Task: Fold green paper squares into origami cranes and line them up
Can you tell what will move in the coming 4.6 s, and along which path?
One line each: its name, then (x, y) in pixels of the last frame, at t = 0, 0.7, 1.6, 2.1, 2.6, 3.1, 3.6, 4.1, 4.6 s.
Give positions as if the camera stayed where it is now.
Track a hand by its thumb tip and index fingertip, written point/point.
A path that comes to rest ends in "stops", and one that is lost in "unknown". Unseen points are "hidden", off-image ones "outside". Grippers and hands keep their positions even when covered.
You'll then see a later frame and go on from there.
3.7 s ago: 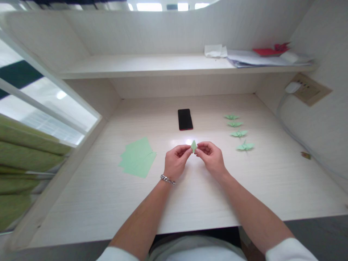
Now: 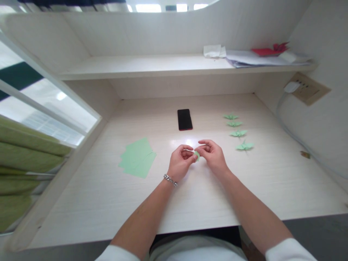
left hand: (199, 157)/(192, 151) (193, 151)/(192, 150) (193, 151)/(195, 148) (195, 153)/(196, 148) stops
right hand: (198, 149)/(200, 143) (195, 153)/(196, 148) (195, 153)/(195, 149) (197, 150)/(196, 147) (196, 152)/(196, 149) (195, 152)/(197, 151) (196, 154)/(198, 153) stops

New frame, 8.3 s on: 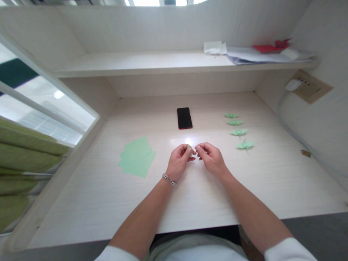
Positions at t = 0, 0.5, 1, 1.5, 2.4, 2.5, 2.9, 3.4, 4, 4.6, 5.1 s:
left hand: (194, 150)/(193, 151) (195, 151)/(193, 152) (194, 152)/(192, 146) (195, 152)/(192, 149) (195, 151)/(191, 149) (195, 151)/(193, 151) (194, 150)/(192, 151) (195, 151)/(195, 152) (193, 150)/(193, 150) (191, 149)/(185, 145) (191, 151)/(191, 152)

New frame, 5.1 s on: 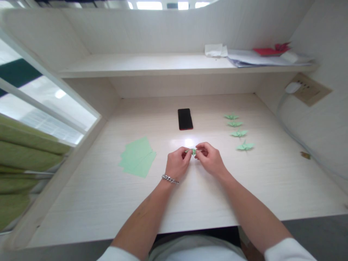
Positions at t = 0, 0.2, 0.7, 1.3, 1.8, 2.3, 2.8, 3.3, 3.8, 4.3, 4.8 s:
right hand: (196, 151)/(196, 148) (197, 153)/(195, 153) (197, 156)/(197, 160) (198, 149)/(199, 154) (200, 147)/(201, 152) (201, 148)/(201, 154) (199, 151)/(200, 156) (201, 149)/(200, 155) (201, 146)/(201, 154) (205, 145)/(205, 155) (212, 140)/(205, 152)

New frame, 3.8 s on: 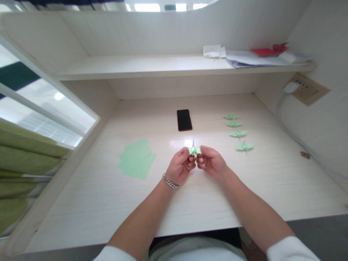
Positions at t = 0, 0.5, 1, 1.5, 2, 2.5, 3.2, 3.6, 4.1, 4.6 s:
left hand: (189, 150)/(190, 156) (188, 150)/(188, 156) (190, 149)/(189, 154) (193, 150)/(193, 156) (189, 148)/(191, 155) (184, 146)/(189, 158) (184, 149)/(188, 155) (183, 145)/(189, 150) (186, 147)/(188, 152) (183, 146)/(187, 153)
right hand: (201, 148)/(200, 155) (204, 146)/(204, 156) (211, 141)/(204, 153) (198, 149)/(200, 155) (200, 147)/(203, 154) (200, 147)/(203, 155) (202, 147)/(204, 155) (200, 146)/(202, 152) (205, 143)/(204, 150) (205, 144)/(203, 150)

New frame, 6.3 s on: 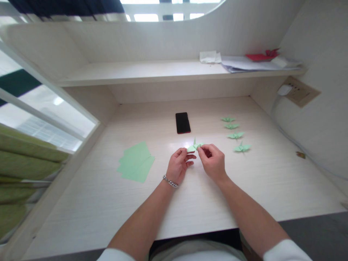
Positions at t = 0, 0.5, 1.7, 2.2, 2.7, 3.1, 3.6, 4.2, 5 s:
green origami crane: (195, 146) (220, 143) (249, 163) stops
left hand: (187, 150)/(188, 152) (188, 150)/(189, 153) (190, 152)/(190, 155) (191, 152)/(191, 155) (196, 157)/(195, 160) (202, 177)/(201, 176) (172, 185)/(171, 181) (136, 153)/(127, 148) (129, 150)/(129, 149)
right hand: (200, 150)/(199, 151) (225, 147)/(223, 147) (255, 167)/(252, 166) (253, 169)/(254, 167) (244, 183)/(242, 185) (204, 191)/(201, 192) (190, 189)/(184, 183) (181, 166)/(178, 166) (183, 164)/(181, 164)

